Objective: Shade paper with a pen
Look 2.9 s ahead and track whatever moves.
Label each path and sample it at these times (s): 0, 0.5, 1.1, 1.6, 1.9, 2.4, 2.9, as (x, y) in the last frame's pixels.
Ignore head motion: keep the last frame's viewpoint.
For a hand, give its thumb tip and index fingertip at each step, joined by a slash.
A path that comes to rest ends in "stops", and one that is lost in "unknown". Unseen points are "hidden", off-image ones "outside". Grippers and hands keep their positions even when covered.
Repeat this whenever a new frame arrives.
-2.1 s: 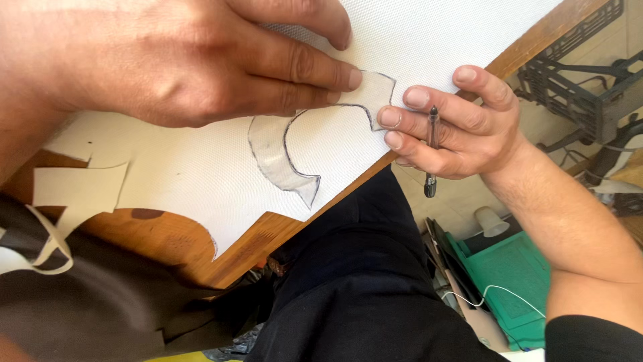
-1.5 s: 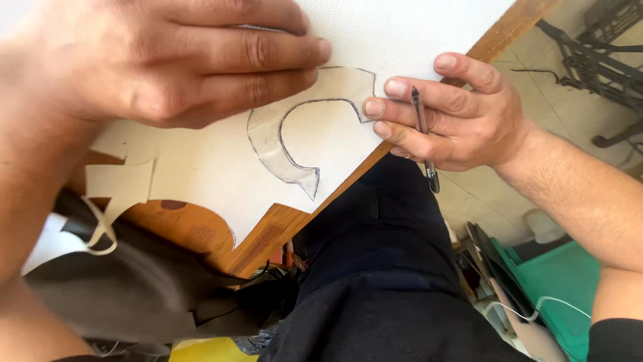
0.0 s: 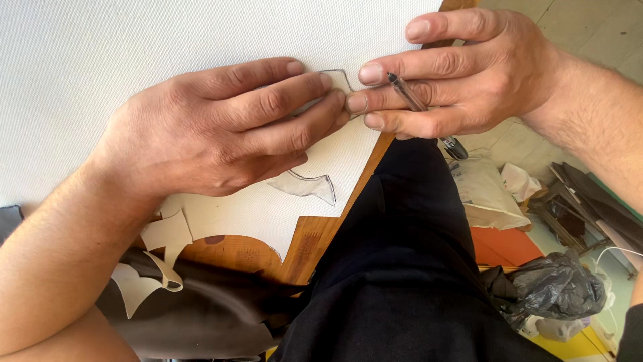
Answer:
clear ballpoint pen with black cap: (426, 114) (536, 155) (429, 170) (428, 160) (485, 188) (481, 180) (470, 179)
left hand: (310, 138)/(348, 107) (302, 114)/(326, 110) (287, 109)/(318, 101) (297, 116)/(326, 99) (291, 109)/(314, 104) (282, 111)/(309, 107) (287, 123)/(323, 112)
right hand: (386, 107)/(365, 119) (549, 177)/(498, 116) (409, 156)/(406, 140) (413, 138)/(404, 121) (441, 169)/(437, 142) (417, 155)/(411, 138) (416, 157)/(413, 137)

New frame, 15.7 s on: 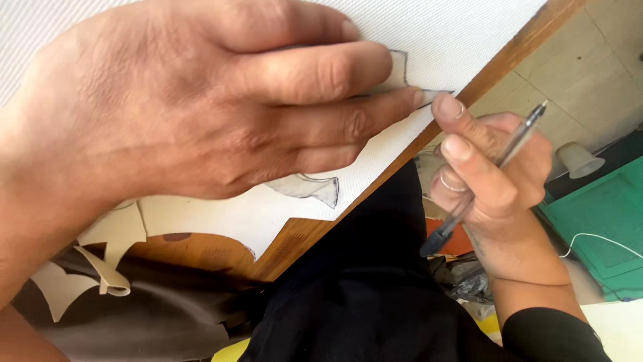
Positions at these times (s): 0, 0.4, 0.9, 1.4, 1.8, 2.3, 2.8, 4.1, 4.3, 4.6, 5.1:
clear ballpoint pen with black cap: (486, 177) (469, 181) (457, 188) (459, 188) (465, 194) (460, 177) (461, 168) stops
left hand: (168, 131)/(229, 98) (335, 137)/(397, 108) (332, 190)/(401, 133) (306, 205)/(329, 165) (181, 286)/(197, 264) (352, 257)/(298, 260) (363, 232)/(336, 242) (366, 236)/(346, 251) (365, 236)/(345, 251) (367, 239)/(347, 251) (376, 258)/(346, 268)
right hand: (457, 164)/(457, 146) (445, 151)/(440, 137) (476, 160)/(432, 130) (486, 155)/(430, 136) (492, 165)/(437, 150) (474, 157)/(442, 143) (471, 149)/(448, 146) (482, 139)/(450, 142) (483, 142)/(452, 144) (480, 144)/(453, 144) (475, 146)/(448, 147)

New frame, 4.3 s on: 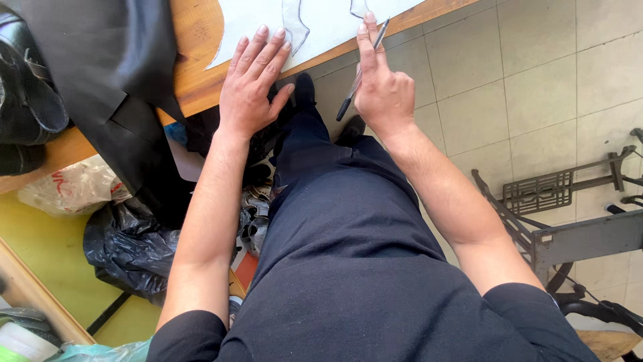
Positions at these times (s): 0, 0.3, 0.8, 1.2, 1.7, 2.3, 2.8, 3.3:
clear ballpoint pen with black cap: (362, 70) (361, 70) (361, 69) (362, 71) (365, 68) (390, 72) (390, 52) outside
left hand: (292, 81)/(289, 44) (293, 81)/(289, 46) (294, 76)/(288, 38) (356, 39)/outside (360, 32)/outside (359, 30)/outside (356, 30)/outside (351, 23)/outside
right hand: (373, 73)/(364, 27) (372, 71)/(364, 27) (369, 71)/(362, 27) (370, 71)/(363, 26) (373, 69)/(363, 27) (384, 64)/(381, 33) (396, 39)/(374, 17) (419, 7)/outside

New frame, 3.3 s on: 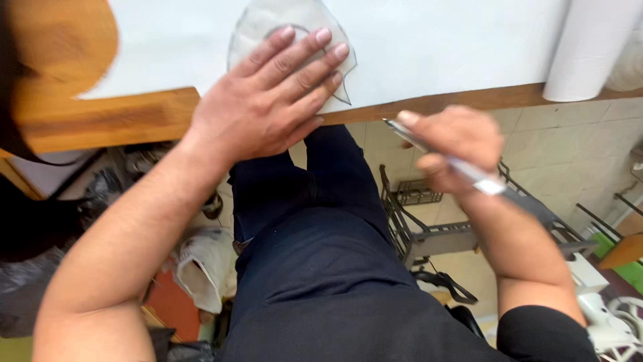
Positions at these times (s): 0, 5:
clear ballpoint pen with black cap: (464, 169) (423, 87)
right hand: (417, 161)/(401, 122) (374, 88)/(366, 82)

